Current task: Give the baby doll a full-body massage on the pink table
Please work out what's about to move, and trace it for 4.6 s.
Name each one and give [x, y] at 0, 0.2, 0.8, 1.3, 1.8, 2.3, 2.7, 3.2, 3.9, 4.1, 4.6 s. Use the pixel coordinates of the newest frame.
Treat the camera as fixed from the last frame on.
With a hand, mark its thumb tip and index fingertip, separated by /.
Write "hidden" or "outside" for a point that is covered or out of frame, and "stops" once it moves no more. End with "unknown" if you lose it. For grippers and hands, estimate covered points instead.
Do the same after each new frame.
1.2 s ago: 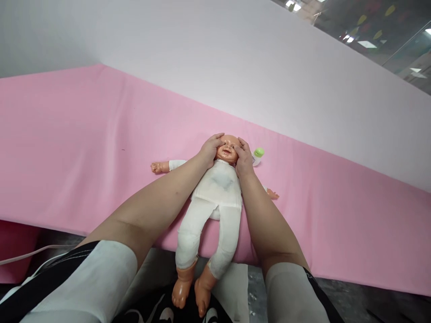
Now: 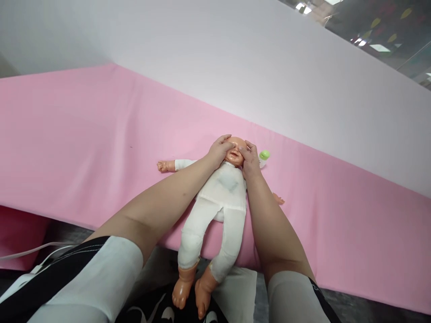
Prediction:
left hand: [234, 144]/[232, 135] [236, 144]/[233, 136] [231, 143]/[231, 135] [236, 142]/[233, 136] [228, 140]/[230, 135] [233, 158]/[229, 141] [232, 153]/[226, 138] unknown
right hand: [239, 146]/[245, 141] [241, 145]/[246, 142] [242, 149]/[245, 142] [242, 144]/[245, 142] [243, 147]/[244, 140] [236, 156]/[243, 146] [233, 154]/[246, 145] unknown

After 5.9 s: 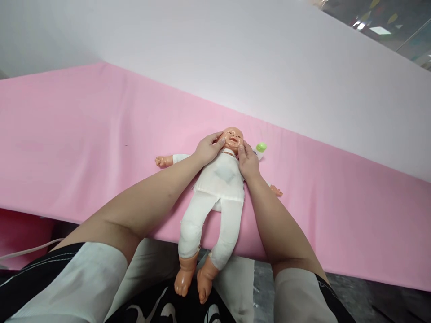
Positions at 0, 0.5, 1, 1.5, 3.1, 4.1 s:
left hand: [227, 140]/[226, 133] [230, 147]/[226, 134] [224, 139]/[225, 133] [231, 149]/[225, 136] [223, 139]/[225, 134] [224, 140]/[225, 135]

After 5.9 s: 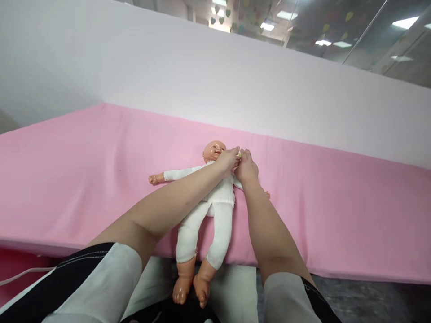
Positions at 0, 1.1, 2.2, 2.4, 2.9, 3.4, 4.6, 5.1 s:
left hand: [241, 145]/[241, 151] [194, 124]/[217, 132] [199, 133]/[225, 142] unknown
right hand: [239, 166]/[241, 149] [186, 183]/[195, 147] [191, 179]/[201, 146] [196, 173]/[206, 145] [181, 185]/[188, 153] [198, 174]/[205, 152] [203, 203]/[197, 186] [220, 180]/[215, 170]

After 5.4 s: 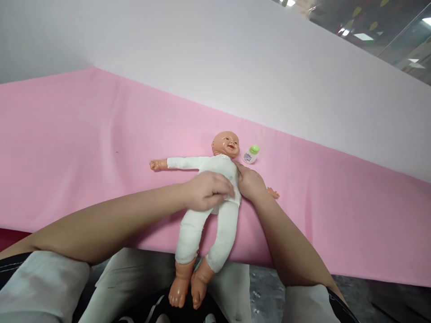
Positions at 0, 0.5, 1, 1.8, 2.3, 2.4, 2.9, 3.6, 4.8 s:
left hand: [227, 198]/[236, 201] [225, 185]/[236, 174] [210, 158]/[214, 159] [213, 159]/[216, 159] [229, 207]/[234, 209] [230, 218]/[240, 213] [222, 171]/[225, 160] [213, 158]/[216, 156] [230, 210]/[244, 202]
right hand: [238, 172]/[232, 162] [238, 171]/[231, 166] [214, 198]/[204, 183] [223, 178]/[222, 162] [237, 170]/[231, 167] [237, 169]/[231, 167] [235, 169]/[230, 164] [202, 219]/[191, 200] [240, 174]/[232, 166]

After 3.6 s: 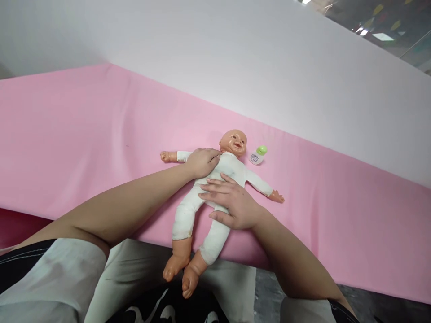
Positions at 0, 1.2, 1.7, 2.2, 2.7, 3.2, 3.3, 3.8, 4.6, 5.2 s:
left hand: [219, 156]/[222, 155] [234, 210]/[248, 203] [229, 175]/[234, 161] [217, 157]/[222, 154] [218, 159]/[223, 155] [202, 166]/[208, 164] [201, 164]/[204, 164] [197, 156]/[197, 154] [185, 138]/[182, 128] [188, 137]/[186, 135]
right hand: [207, 217]/[196, 197] [245, 174]/[238, 166] [246, 173]/[237, 164] [226, 180]/[222, 167] [216, 194]/[213, 173] [246, 175]/[240, 168] [248, 175]/[245, 172] [250, 176]/[258, 170] [266, 177]/[277, 162] [279, 169]/[274, 167]

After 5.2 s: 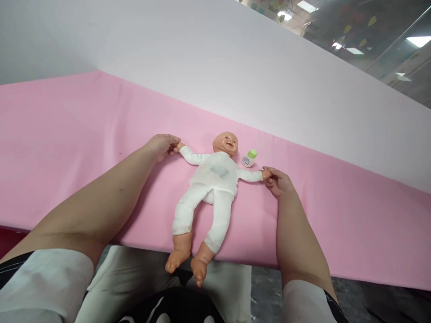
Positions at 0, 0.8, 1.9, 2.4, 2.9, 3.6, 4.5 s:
right hand: [269, 171]/[265, 168] [264, 168]/[266, 174] [262, 169]/[264, 174] stops

